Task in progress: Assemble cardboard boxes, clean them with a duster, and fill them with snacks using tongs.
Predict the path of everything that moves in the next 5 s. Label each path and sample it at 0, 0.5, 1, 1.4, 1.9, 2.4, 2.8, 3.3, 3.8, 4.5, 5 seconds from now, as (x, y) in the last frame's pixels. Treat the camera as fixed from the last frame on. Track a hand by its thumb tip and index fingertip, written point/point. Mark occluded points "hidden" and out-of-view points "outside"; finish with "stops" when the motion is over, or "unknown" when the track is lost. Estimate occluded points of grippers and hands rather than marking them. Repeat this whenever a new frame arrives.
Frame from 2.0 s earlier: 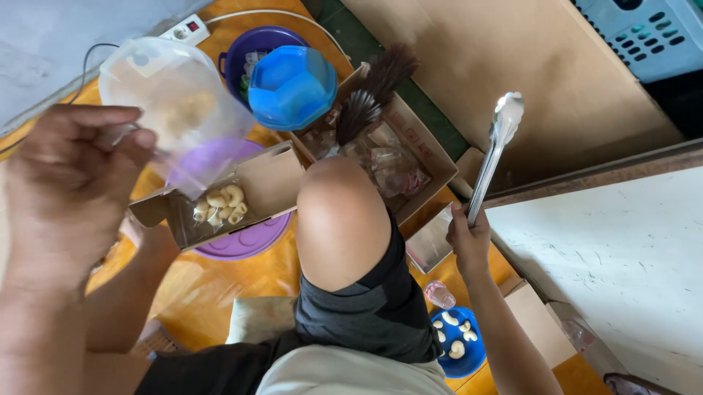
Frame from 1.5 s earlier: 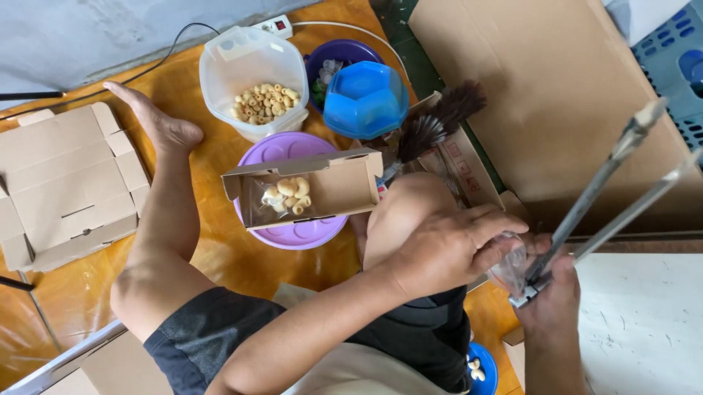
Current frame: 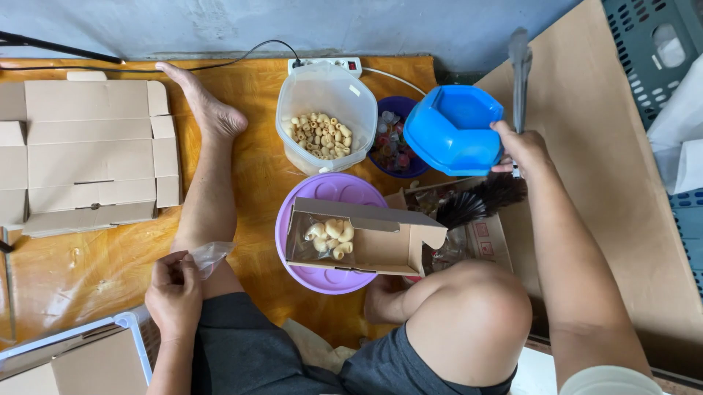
metal tongs: (518, 97) (398, 69) (381, 75) (372, 81) (412, 149) (414, 164) (439, 115) (458, 55) (453, 54) (546, 68) (471, 274)
small clear plastic bag: (209, 257) (217, 254) (217, 254) (216, 256) (246, 279) (311, 293) (311, 251) (305, 156) (300, 153) (325, 213) (333, 228)
blue hexagonal lid: (455, 129) (329, 106) (307, 113) (304, 116) (314, 137) stops
open cardboard snack box: (359, 237) (359, 237) (359, 237) (359, 237) (359, 237) (359, 234) (362, 194) (346, 87) (337, 74) (335, 85) (335, 85)
left hand: (185, 261)/(186, 260) (198, 256)/(195, 254) (198, 257)/(194, 255) (196, 257)/(192, 254) (228, 271)/(235, 256) (296, 275)/(290, 247) (293, 239)/(280, 211) (280, 134)/(269, 119) (274, 132)/(263, 113) (300, 202)/(303, 196) (309, 225)/(313, 218)
right hand: (489, 123)/(499, 142) (370, 101)/(394, 112) (357, 113)/(381, 119) (355, 113)/(382, 123) (409, 179)/(433, 181) (409, 204)/(423, 204) (433, 157)/(445, 162) (435, 65)/(432, 87) (424, 67)/(421, 68) (516, 76)/(507, 103) (456, 300)/(452, 304)

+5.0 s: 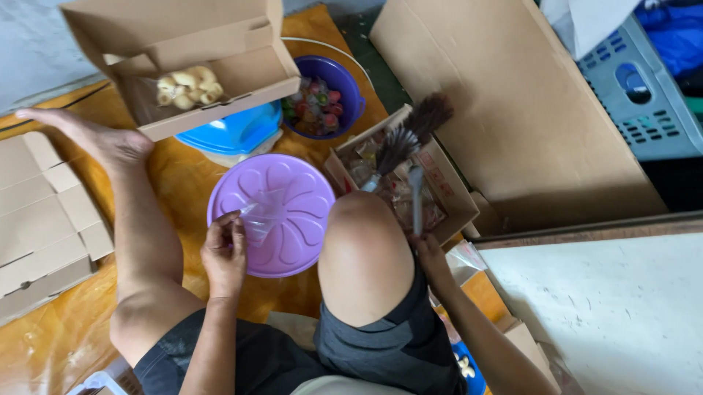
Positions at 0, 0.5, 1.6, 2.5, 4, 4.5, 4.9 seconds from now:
metal tongs: (417, 205) (415, 187) (381, 202) stops
small clear plastic bag: (261, 215) (262, 206) (262, 206) (261, 204) (263, 204) (229, 208) (234, 211)
sealed water cup with red label: hidden hidden (428, 208) (237, 53) (234, 80) (242, 81) (242, 81)
left hand: (235, 221)/(236, 213) (242, 216)/(244, 210) (246, 217)/(246, 210) (244, 220)/(242, 211) (244, 218)/(242, 206) (225, 208)/(224, 198) (228, 211)/(221, 203)
right hand: (413, 235)/(413, 239) (379, 221)/(398, 222) (436, 201)/(447, 202) (252, 30)/(253, 33) (258, 69)/(255, 64) (229, 225)/(238, 209) (251, 223)/(251, 213)

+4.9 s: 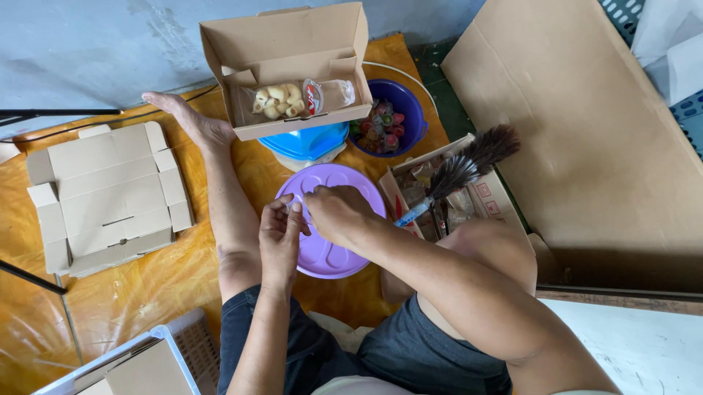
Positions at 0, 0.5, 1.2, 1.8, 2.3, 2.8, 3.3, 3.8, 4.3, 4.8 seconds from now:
small clear plastic bag: (301, 206) (295, 188) (284, 196) (303, 196) (287, 213) (289, 219) (272, 217) (233, 217) (225, 213) (209, 214)
round purple lid: (328, 236) (328, 236) (328, 236) (328, 236) (328, 222) (330, 223) (328, 218) (289, 248) (272, 253) (262, 243)
left hand: (296, 206)/(291, 198) (302, 206)/(302, 190) (258, 209)/(270, 210) (281, 208)/(251, 193) (264, 209)/(276, 206) (264, 220)/(272, 214) (249, 225)/(256, 213) (215, 221)/(213, 203) (203, 218)/(200, 203) (179, 219)/(176, 201)
right hand: (313, 219)/(314, 211) (317, 196)/(315, 178) (315, 206)/(315, 209) (329, 188)/(339, 192) (303, 177)/(323, 184) (357, 195)/(375, 174) (354, 167)/(361, 169) (296, 227)/(306, 220) (268, 258)/(275, 235) (276, 266)/(258, 231)

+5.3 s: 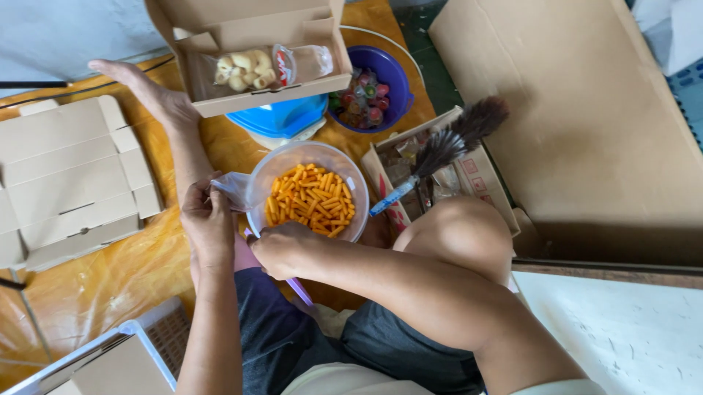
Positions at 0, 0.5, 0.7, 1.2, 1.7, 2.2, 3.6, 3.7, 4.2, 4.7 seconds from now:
metal tongs: (424, 195) (424, 195) (424, 195) (424, 195) (435, 192) (446, 189) (351, 182) (359, 177) (339, 184) (334, 181)
small clear plastic bag: (237, 190) (260, 178) (298, 194) (275, 191) (275, 183) (287, 189) (278, 186) stops
left hand: (211, 187)/(217, 179) (232, 179)/(231, 173) (271, 188)/(266, 185) (256, 182)/(261, 174) (258, 179)/(259, 176) (266, 183)/(264, 187) stops
right hand: (265, 267)/(261, 246) (486, 156)/(484, 136) (522, 209)/(519, 205) (488, 260)/(492, 255) (448, 247)/(458, 237) (491, 233)/(498, 185) (388, 189)/(379, 169) (401, 188)/(391, 165) (381, 196)/(366, 172) (375, 192)/(362, 166)

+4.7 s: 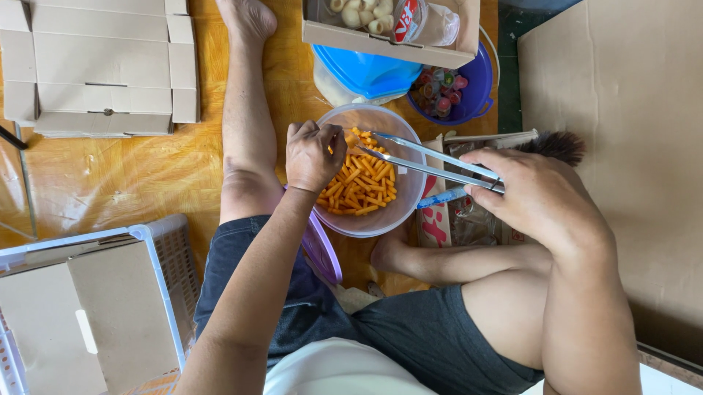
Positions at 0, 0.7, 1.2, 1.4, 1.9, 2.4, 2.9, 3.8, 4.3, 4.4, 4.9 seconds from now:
metal tongs: (428, 160) (390, 178) (384, 177) (388, 179) (456, 166) (441, 156) (391, 174) (385, 167) (456, 168) (467, 167) (433, 168)
right hand: (473, 189)/(465, 157) (426, 181)/(413, 175) (421, 174)/(406, 175) (429, 188)/(414, 176) (502, 195)/(491, 169) (484, 188)/(478, 157) (419, 194)/(415, 175) (417, 187)/(414, 171) (497, 192)/(491, 167) (517, 199)/(506, 174) (476, 198)/(469, 165)

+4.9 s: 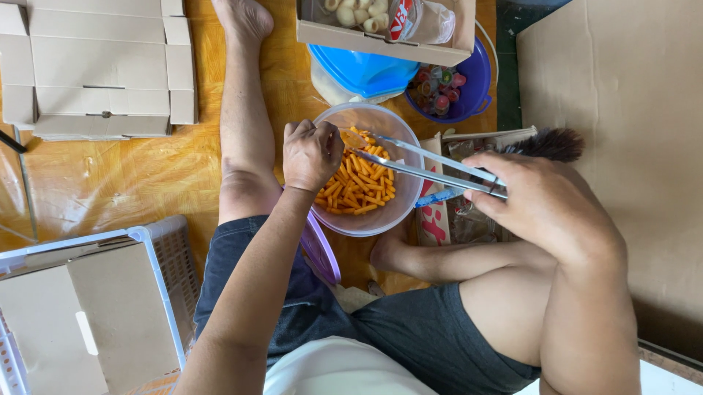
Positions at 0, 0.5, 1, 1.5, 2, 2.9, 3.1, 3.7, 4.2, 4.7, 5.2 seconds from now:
metal tongs: (431, 166) (390, 172) (378, 176) (431, 178) (428, 158) (452, 151) (419, 170) (376, 168) (405, 175) (432, 159) (431, 161)
right hand: (474, 195)/(467, 163) (416, 195)/(414, 172) (404, 191)/(398, 170) (474, 198)/(464, 177) (473, 183)/(463, 156) (489, 179)/(486, 150) (449, 191)/(444, 168) (401, 185)/(397, 163) (440, 181)/(433, 163) (473, 184)/(466, 160) (466, 182)/(465, 161)

